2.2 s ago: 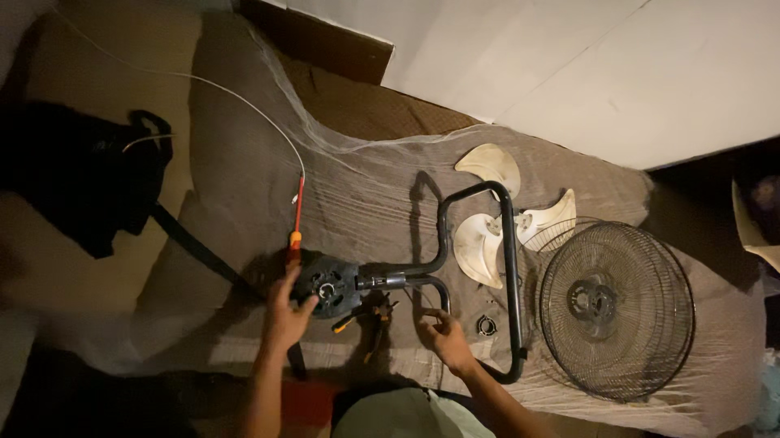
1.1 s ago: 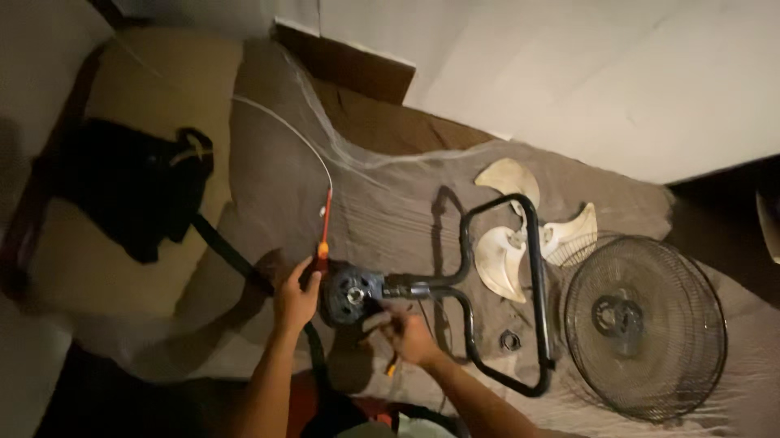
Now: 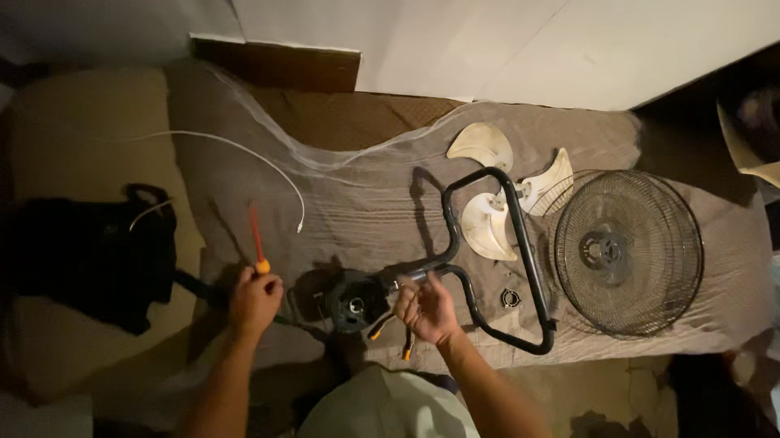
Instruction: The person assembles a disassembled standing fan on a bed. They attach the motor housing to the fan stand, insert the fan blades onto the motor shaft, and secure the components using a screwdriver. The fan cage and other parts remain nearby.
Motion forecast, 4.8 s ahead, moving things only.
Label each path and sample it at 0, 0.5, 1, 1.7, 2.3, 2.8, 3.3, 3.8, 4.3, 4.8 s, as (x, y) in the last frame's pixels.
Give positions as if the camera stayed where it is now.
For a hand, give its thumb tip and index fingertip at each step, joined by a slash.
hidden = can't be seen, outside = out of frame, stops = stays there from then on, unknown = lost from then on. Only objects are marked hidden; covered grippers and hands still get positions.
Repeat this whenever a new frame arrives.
red and orange screwdriver: (261, 258) (394, 296) (433, 274) (354, 253) (367, 258) (369, 257) (361, 253) (359, 246) (341, 286) (339, 298)
left hand: (280, 282)/(277, 278) (381, 343)/(387, 324) (415, 321)/(417, 302) (345, 281)/(345, 275) (342, 285)/(348, 279) (344, 281)/(344, 279) (344, 279)/(347, 273) (347, 275)/(344, 268) (317, 298)/(320, 282) (322, 311)/(320, 301)
right hand: (433, 274)/(406, 282) (468, 250)/(387, 261) (429, 258)/(390, 280) (426, 327)/(424, 331) (432, 331)/(428, 335) (432, 330)/(427, 336) (430, 330)/(425, 335) (430, 332)/(425, 336) (362, 314)/(371, 290) (345, 305)/(351, 287)

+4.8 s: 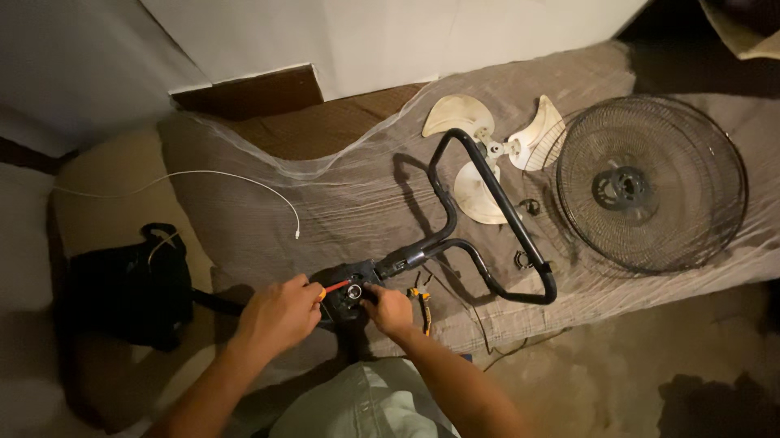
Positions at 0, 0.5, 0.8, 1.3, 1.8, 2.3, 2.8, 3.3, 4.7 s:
red and orange screwdriver: (325, 291) hidden hidden hidden hidden hidden hidden hidden (342, 266)
black fan motor housing on tubular stand: (350, 292) (363, 292) (361, 292) (364, 294) (363, 300) (362, 302) (363, 304) (359, 301) (353, 290)
left hand: (318, 307)/(315, 299) (360, 292)/(364, 285) (355, 292)/(369, 275) (362, 280)/(356, 273) (378, 283)/(361, 269) (369, 299)/(365, 271) (365, 289)/(361, 279) (380, 290)/(356, 273) (336, 284)/(333, 251)
right hand: (362, 303)/(366, 285) (362, 301)/(363, 286) (363, 300)/(365, 283) (362, 300)/(365, 284) (364, 300)/(364, 289) (363, 297)/(367, 287) (364, 298)/(367, 287) (374, 280)/(383, 274) (374, 282)/(378, 284)

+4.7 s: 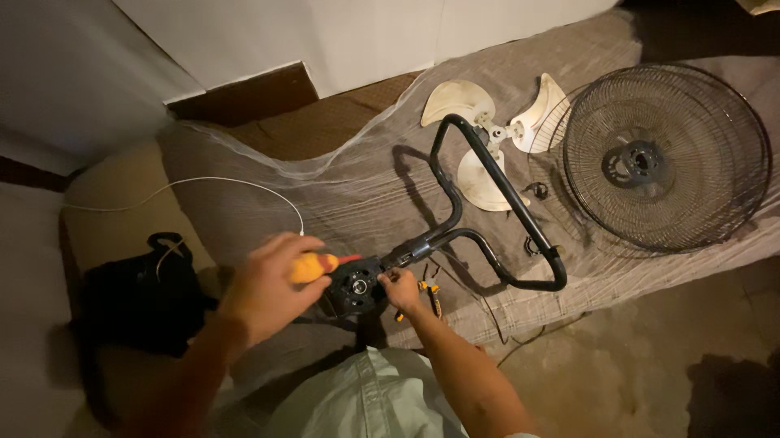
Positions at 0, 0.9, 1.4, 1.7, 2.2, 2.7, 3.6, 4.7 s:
red and orange screwdriver: (329, 263) (314, 307) (318, 336) (321, 307) (325, 289) (335, 262) (328, 267) (335, 267)
left hand: (325, 282)/(319, 248) (334, 302)/(317, 284) (341, 300)/(320, 289) (339, 298)/(319, 283) (340, 289)/(328, 275) (349, 267)/(340, 265) stops
right hand: (379, 277)/(385, 279) (382, 278)/(381, 282) (380, 279)/(385, 279) (378, 282)/(387, 280) (384, 281)/(398, 284) (380, 291)/(386, 302) (380, 292)/(391, 283) (381, 288)/(396, 285)

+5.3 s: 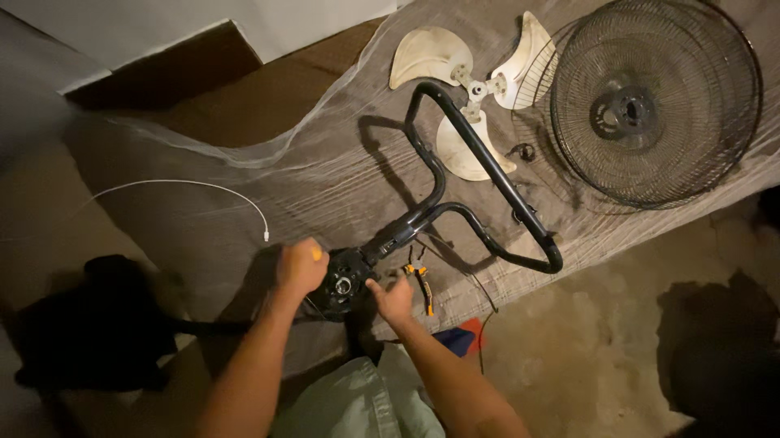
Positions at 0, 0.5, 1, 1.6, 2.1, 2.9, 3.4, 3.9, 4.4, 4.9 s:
red and orange screwdriver: (316, 255) (306, 296) (314, 315) (312, 314) (315, 313) (326, 293) (330, 293) (312, 298) (308, 296) (304, 294)
left hand: (330, 250)/(320, 248) (295, 292)/(287, 284) (319, 313)/(311, 307) (319, 313)/(309, 306) (321, 314)/(311, 306) (347, 295)/(319, 293) (324, 313)/(326, 296) (305, 312)/(312, 302) (337, 306)/(314, 303) (304, 297)/(307, 290)
right hand: (369, 281)/(388, 274) (369, 287)/(359, 275) (362, 293)/(342, 278) (363, 292)/(341, 276) (363, 291)/(336, 276) stops

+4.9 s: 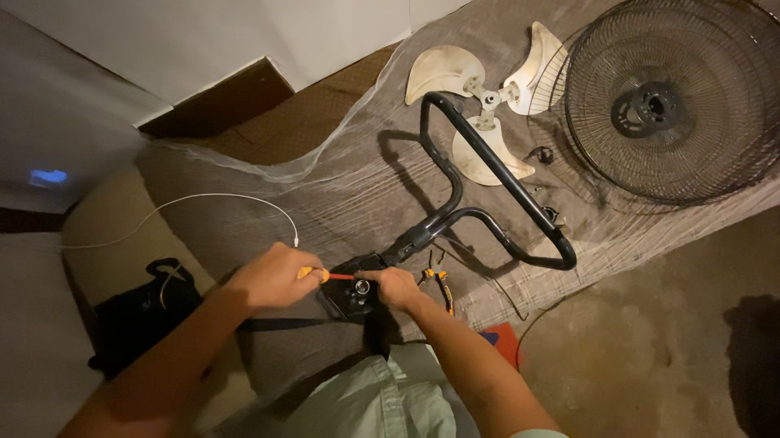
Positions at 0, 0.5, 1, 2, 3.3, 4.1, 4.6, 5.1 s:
red and orange screwdriver: (322, 275) (341, 280) hidden hidden (323, 275) (318, 262) (349, 310) (369, 325)
left hand: (321, 277)/(324, 272) (335, 288)/(331, 282) (357, 308)/(340, 289) (357, 286)/(348, 271) (312, 295)/(311, 285) (305, 288)/(306, 260) (355, 342)/(362, 322) (381, 346)/(367, 338)
right hand: (383, 288)/(357, 273) (382, 286)/(360, 273) (382, 283)/(365, 270) (372, 290)/(364, 266) (370, 289)/(362, 266) (421, 278)/(416, 276) (418, 289)/(415, 283) (426, 277)/(428, 282)

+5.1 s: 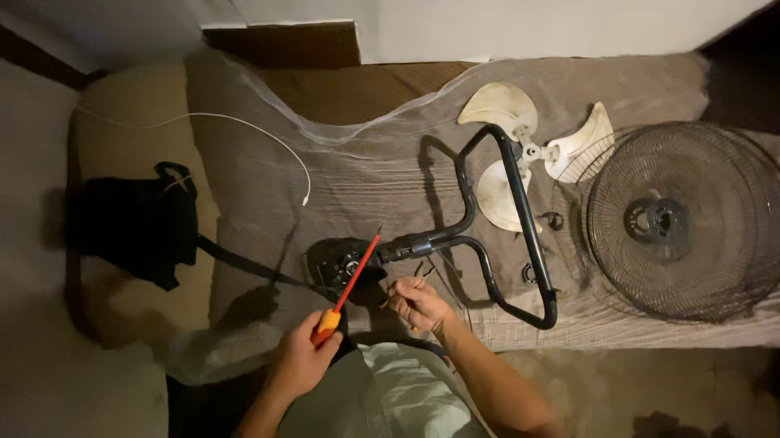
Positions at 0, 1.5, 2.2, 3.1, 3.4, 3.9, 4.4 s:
red and orange screwdriver: (335, 310) (302, 293) (296, 293) (293, 293) (293, 293) (294, 294) (301, 284)
small dark screw: (389, 293) (393, 267) (377, 274) hidden hidden hidden hidden
left hand: (340, 334)/(329, 322) (319, 311)/(306, 308) (310, 310)/(298, 305) (307, 309)/(295, 305) (307, 310)/(295, 306) (306, 312)/(293, 310) (290, 313)/(299, 282)
right hand: (401, 284)/(401, 290) (392, 268)/(394, 269) (378, 277)/(378, 275) (372, 278)/(373, 273) (371, 271)/(372, 266) (370, 269)/(374, 263) (369, 270)/(373, 259)

